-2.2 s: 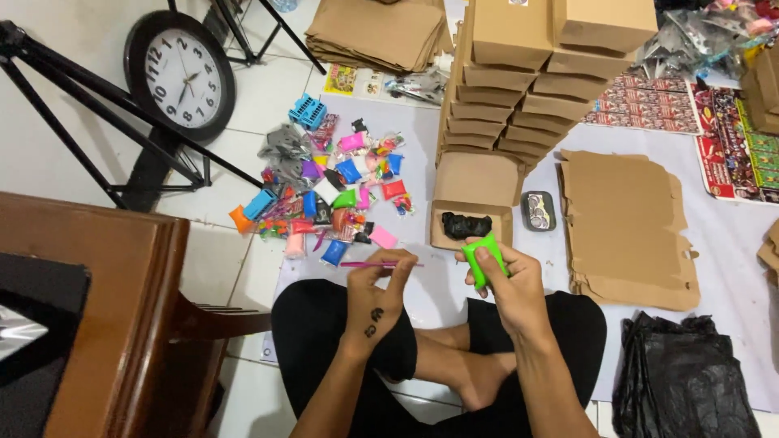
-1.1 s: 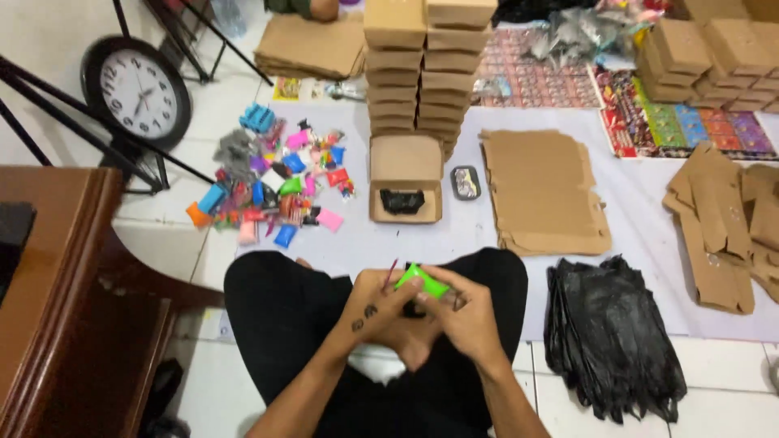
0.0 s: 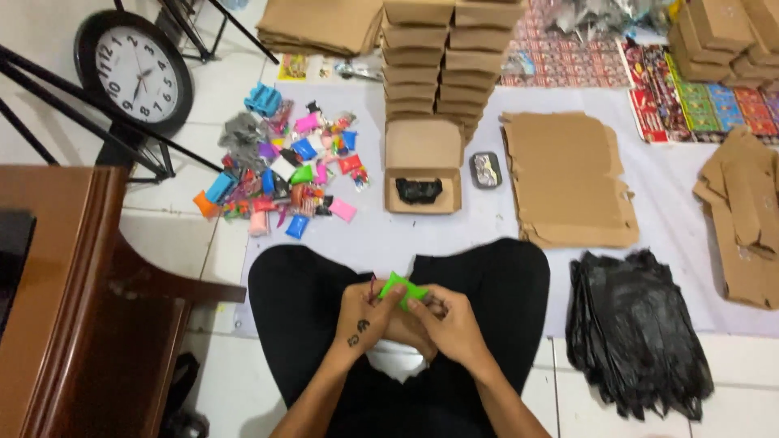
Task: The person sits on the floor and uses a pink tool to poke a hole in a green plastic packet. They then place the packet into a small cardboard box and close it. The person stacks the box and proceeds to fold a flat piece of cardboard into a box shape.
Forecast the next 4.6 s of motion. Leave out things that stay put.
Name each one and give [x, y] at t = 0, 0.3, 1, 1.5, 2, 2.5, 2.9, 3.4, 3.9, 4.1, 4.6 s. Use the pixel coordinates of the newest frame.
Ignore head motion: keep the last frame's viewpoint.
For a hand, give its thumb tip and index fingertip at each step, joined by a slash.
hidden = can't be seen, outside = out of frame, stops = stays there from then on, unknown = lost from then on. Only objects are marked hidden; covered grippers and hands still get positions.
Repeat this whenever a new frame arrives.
green plastic packet: [403, 290] [398, 269] [419, 188] [432, 170] [476, 176] [371, 184] [287, 166] [275, 123] [283, 143] [286, 152] [286, 152]
thin pink tool: [372, 287] [371, 271] [375, 196] [377, 158] [383, 171] hidden hidden hidden hidden hidden hidden
small cardboard box with sticker: [422, 172] [422, 172] [422, 172] [422, 172] [422, 172] [422, 172] [422, 172] [422, 172] [423, 184] [412, 190] [414, 210]
left hand: [400, 291]/[402, 303] [401, 276]/[402, 277] [421, 188]/[401, 197] [367, 161]/[375, 164] [371, 174]/[379, 186] [372, 179]/[375, 190] [283, 154]/[288, 166] [289, 122]/[271, 110] [314, 143]/[290, 126] [349, 161]/[336, 141] [378, 205]/[374, 190]
right hand: [410, 306]/[405, 301] [404, 283]/[401, 283] [424, 200]/[420, 205] [440, 178]/[439, 173] [485, 184]/[485, 183] [389, 189]/[387, 190] [410, 192]/[403, 172] [435, 133]/[444, 127] [452, 165]/[465, 152] [449, 172]/[453, 161] [449, 218]/[457, 202]

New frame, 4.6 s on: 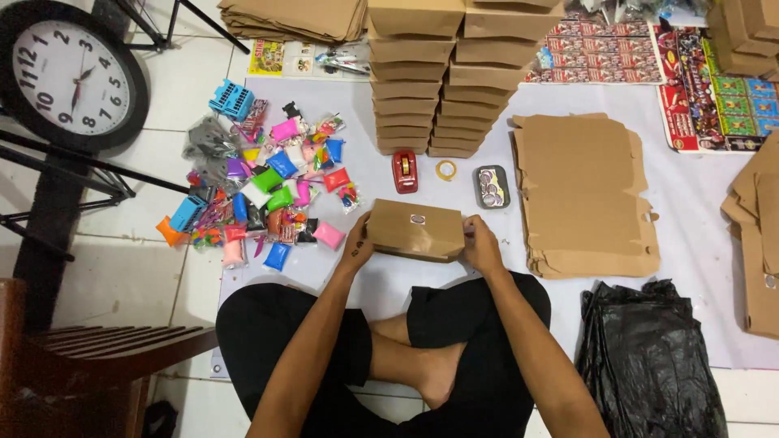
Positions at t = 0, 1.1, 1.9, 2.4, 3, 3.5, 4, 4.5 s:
small cardboard box with sticker: [416, 230] [458, 263] outside outside outside [444, 374] [487, 345] [565, 326]
left hand: [377, 231]/[373, 211] [376, 239]/[362, 181] outside/[347, 329] [343, 377]/[314, 289] [295, 331]/[328, 247] [401, 317]/[377, 264] [440, 294]/[435, 263] [499, 302]/[488, 300]
right hand: [456, 245]/[465, 229] [531, 260]/[526, 210] [523, 424]/[553, 322] [533, 413]/[554, 351] [478, 376]/[533, 325] [496, 340]/[536, 286] [512, 322]/[530, 299] [541, 321]/[572, 301]

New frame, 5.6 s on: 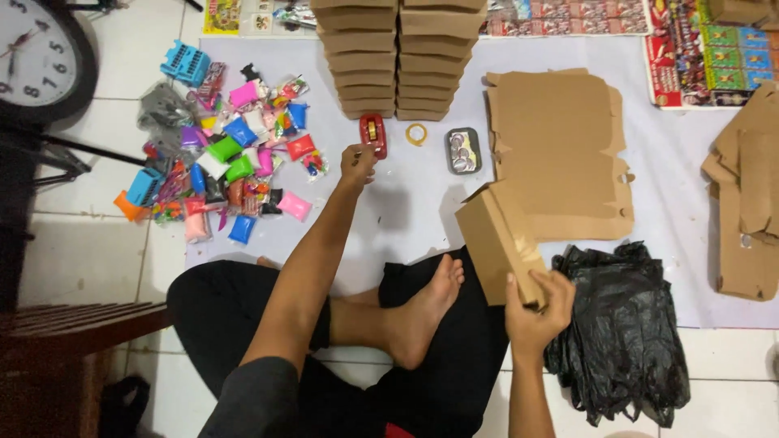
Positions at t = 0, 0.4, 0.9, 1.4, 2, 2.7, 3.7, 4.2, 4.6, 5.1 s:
small cardboard box with sticker: [502, 245] [501, 244] [501, 244] [496, 244] [500, 245] [451, 253] [377, 369] [387, 398] [392, 395] [366, 367]
left hand: [372, 148]/[366, 148] [374, 141]/[374, 146] [378, 152]/[378, 151] [377, 156]/[377, 158] [378, 169]/[375, 169] [336, 215]/[342, 202] [337, 426]/[294, 423] outside [356, 427]/[320, 417] [348, 388]/[290, 345]
right hand: [512, 273]/[532, 275] [508, 280]/[529, 276] [507, 281]/[529, 276] [503, 280]/[524, 275] [505, 282]/[528, 275] [479, 304]/[491, 297] [429, 404]/[420, 422] [447, 425]/outside [443, 437]/outside [421, 428]/[397, 437]

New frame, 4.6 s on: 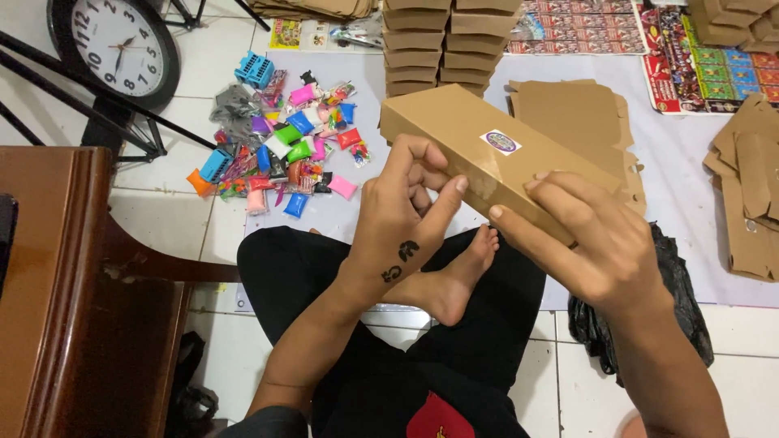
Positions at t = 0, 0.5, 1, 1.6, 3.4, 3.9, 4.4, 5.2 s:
small cardboard box with sticker: [487, 161] [460, 167] [416, 195] outside hidden hidden outside outside
left hand: [461, 187]/[441, 168] [446, 185]/[403, 157] [342, 177]/[353, 179] outside unknown
right hand: [517, 218]/[498, 210] [496, 227]/[484, 215] [465, 242]/[468, 247] outside outside outside outside [504, 204]/[507, 200]

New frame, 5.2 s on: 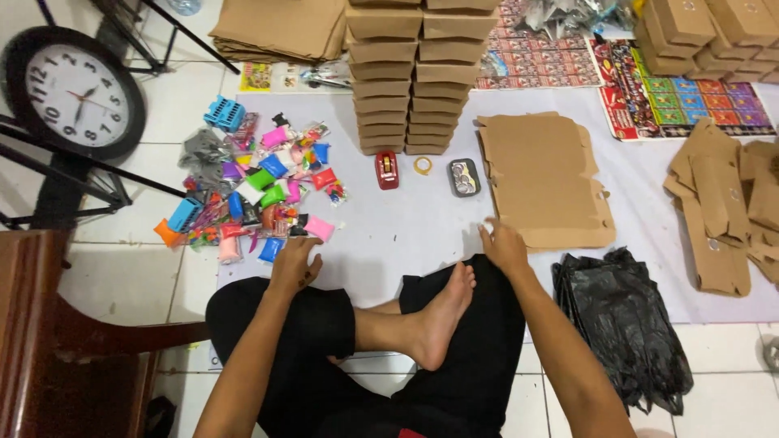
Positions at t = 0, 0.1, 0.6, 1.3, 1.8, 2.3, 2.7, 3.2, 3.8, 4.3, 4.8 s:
flat die-cut cardboard sheet: [544, 180] [544, 180] [544, 177] [544, 174] [544, 173] [546, 152] [542, 181] [470, 282] [441, 220] [450, 238] [450, 234]
left hand: [318, 255]/[321, 242] [316, 254]/[321, 242] [313, 246]/[315, 239] [314, 245]/[318, 243] [314, 244]/[317, 242] [315, 244]/[319, 242] [392, 262]/[394, 248] [411, 268]/[414, 263] [366, 247]/[368, 237] [354, 226]/[351, 206] [359, 230]/[355, 221]
right hand: [485, 230]/[487, 225] [496, 223]/[501, 214] [517, 199]/[523, 197] [501, 200]/[507, 202] [506, 200]/[512, 195] [550, 175]/[549, 179] [558, 254]/[553, 243] [472, 332]/[468, 304] [514, 214]/[517, 224] [532, 217]/[531, 236] [521, 219]/[528, 224]

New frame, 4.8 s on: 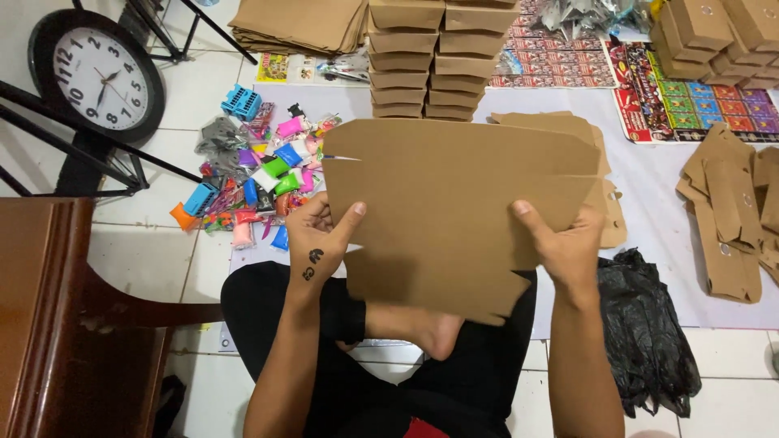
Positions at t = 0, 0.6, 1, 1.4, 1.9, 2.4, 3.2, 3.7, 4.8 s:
flat die-cut cardboard sheet: [450, 217] [477, 193] [442, 221] [433, 165] [431, 239] [435, 275] [524, 181] [510, 278] [467, 260]
left hand: [363, 205]/[359, 197] [374, 197]/[377, 177] [354, 210]/[362, 194] [352, 208]/[350, 211] [394, 187]/[401, 177] [370, 187]/[365, 153] [459, 298]/[461, 224] [417, 217]/[412, 173] [423, 239]/[432, 216]
right hand: [521, 203]/[526, 208] [538, 208]/[545, 199] [549, 230]/[567, 222] [534, 246]/[549, 260] [481, 239]/[499, 261] [514, 252]/[530, 266] [544, 207]/[544, 203] [589, 250]/[580, 233] [549, 255]/[545, 231]

